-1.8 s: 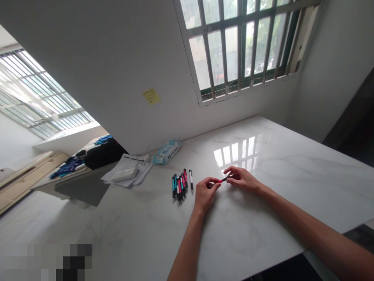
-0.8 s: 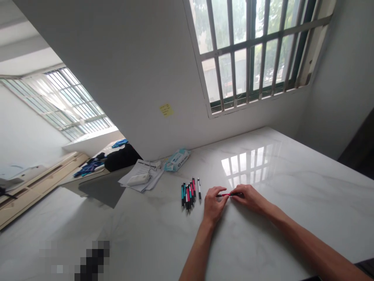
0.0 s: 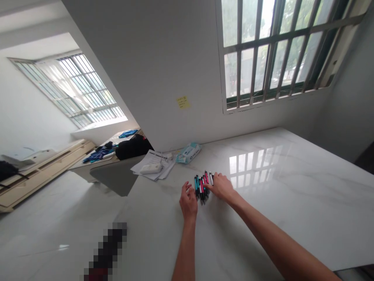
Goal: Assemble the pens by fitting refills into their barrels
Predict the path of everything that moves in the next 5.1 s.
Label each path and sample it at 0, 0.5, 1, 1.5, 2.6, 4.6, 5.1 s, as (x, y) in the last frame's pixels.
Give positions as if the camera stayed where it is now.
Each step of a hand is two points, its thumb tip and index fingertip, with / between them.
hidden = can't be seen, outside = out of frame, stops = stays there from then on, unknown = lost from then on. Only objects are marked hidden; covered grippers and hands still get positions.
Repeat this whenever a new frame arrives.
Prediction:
red pen barrel: hidden hidden hidden hidden (272, 159) (220, 180) (219, 183)
bunch of colored pens: (202, 187) (199, 185) (237, 175) (237, 178) (297, 177) stops
white pen with black grip: (212, 179) hidden hidden hidden hidden (284, 182) (284, 182)
black pen grip section: hidden hidden hidden hidden (264, 166) (222, 177) (222, 177)
left hand: (189, 188)/(188, 183) (187, 189)/(186, 184) (191, 187)/(192, 183) (194, 188)/(195, 184) (200, 187)/(203, 185) (221, 180)/(222, 187) (222, 180)/(223, 187)
right hand: (204, 184)/(214, 178) (203, 186)/(202, 183) (231, 177)/(232, 171) (238, 181)/(237, 169) (265, 157)/(262, 162) outside/(255, 276) unknown

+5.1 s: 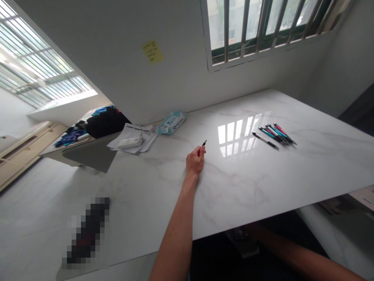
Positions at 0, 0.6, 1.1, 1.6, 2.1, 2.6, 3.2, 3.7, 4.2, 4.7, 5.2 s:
red pen barrel: (200, 150) (197, 145) (197, 149) (203, 150) (208, 150) (208, 149) (209, 149) (192, 144) (199, 148) (209, 152) (209, 152)
black pen grip section: (204, 144) (199, 141) (200, 145) (205, 146) (210, 147) (210, 146) (211, 146) (192, 139) (200, 140) (212, 147) (211, 146)
left hand: (203, 147)/(205, 154) (198, 145)/(201, 143) (199, 146)/(201, 152) (210, 149)/(211, 155) (209, 149)/(210, 155) (208, 147)/(210, 155) (209, 147)/(212, 156) (193, 145)/(195, 142) (206, 148)/(204, 148) (210, 152)/(212, 155) (211, 152)/(213, 150)

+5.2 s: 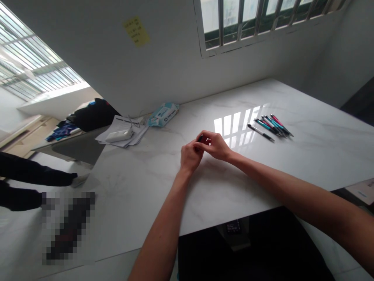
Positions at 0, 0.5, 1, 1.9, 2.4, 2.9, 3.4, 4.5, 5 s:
red pen barrel: (198, 145) (196, 144) (197, 142) (197, 144) (197, 146) (193, 145) (189, 143) (177, 141) (179, 148)
black pen grip section: (200, 139) (198, 137) (199, 137) (198, 133) (211, 118) (202, 149) hidden (196, 151) (196, 151)
thin pen refill: hidden hidden hidden hidden (198, 135) (193, 134) (188, 133) (206, 155) (203, 158)
left hand: (201, 145)/(204, 143) (202, 145)/(203, 147) (203, 146)/(204, 147) (202, 148)/(198, 151) (203, 147)/(196, 151) unknown
right hand: (195, 145)/(197, 143) (196, 143)/(194, 132) (197, 144)/(194, 134) (198, 138)/(198, 125) (209, 120)/(210, 113) (200, 145)/(200, 145) (195, 141)/(195, 140) (201, 150)/(199, 148) (204, 151)/(200, 153)

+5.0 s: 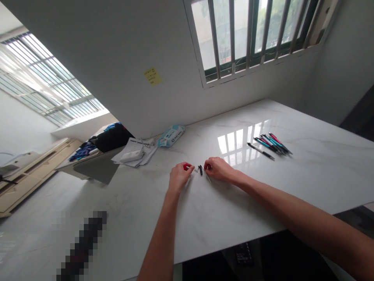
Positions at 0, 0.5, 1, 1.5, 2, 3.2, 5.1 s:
red pen barrel: (186, 167) (189, 169) (191, 170) (191, 168) (194, 165) (209, 162) (206, 171)
left hand: (194, 168)/(193, 170) (195, 171)/(196, 170) (197, 171)/(198, 170) (185, 159)/(192, 156) (189, 160)/(187, 161) (196, 168)/(196, 168) (196, 177)/(198, 166)
right hand: (209, 170)/(205, 171) (207, 170)/(204, 171) (207, 171)/(204, 171) (196, 174)/(200, 168) (200, 166)/(200, 164) (212, 165)/(212, 164) (245, 247)/(239, 250)

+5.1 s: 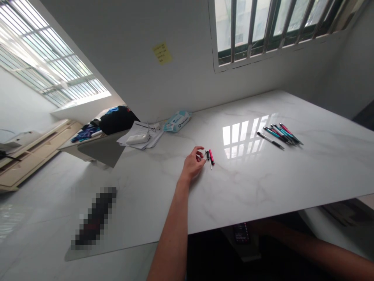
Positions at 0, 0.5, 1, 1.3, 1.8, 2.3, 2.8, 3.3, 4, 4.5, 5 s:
white pen with black grip: (271, 140) (271, 140) (271, 140) (271, 140) (271, 140) (270, 136) (263, 134) (217, 141) (210, 148) (211, 152) (209, 153)
teal pen: hidden hidden hidden hidden (298, 129) (323, 144) stops
left hand: (203, 161)/(205, 150) (202, 161)/(204, 151) (199, 159)/(201, 149) (198, 158)/(200, 149) (198, 156)/(200, 148) (198, 156)/(200, 148) (199, 154)/(201, 146) (200, 143)/(213, 151) (209, 147)/(210, 149) (211, 155)/(211, 155) (207, 154)/(208, 156)

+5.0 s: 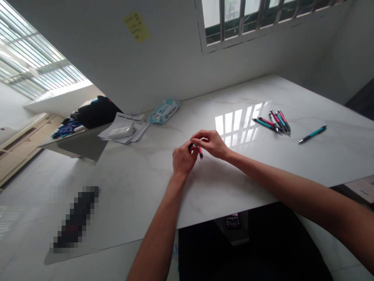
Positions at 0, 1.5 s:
right hand: (192, 141)/(191, 141) (204, 139)/(202, 138)

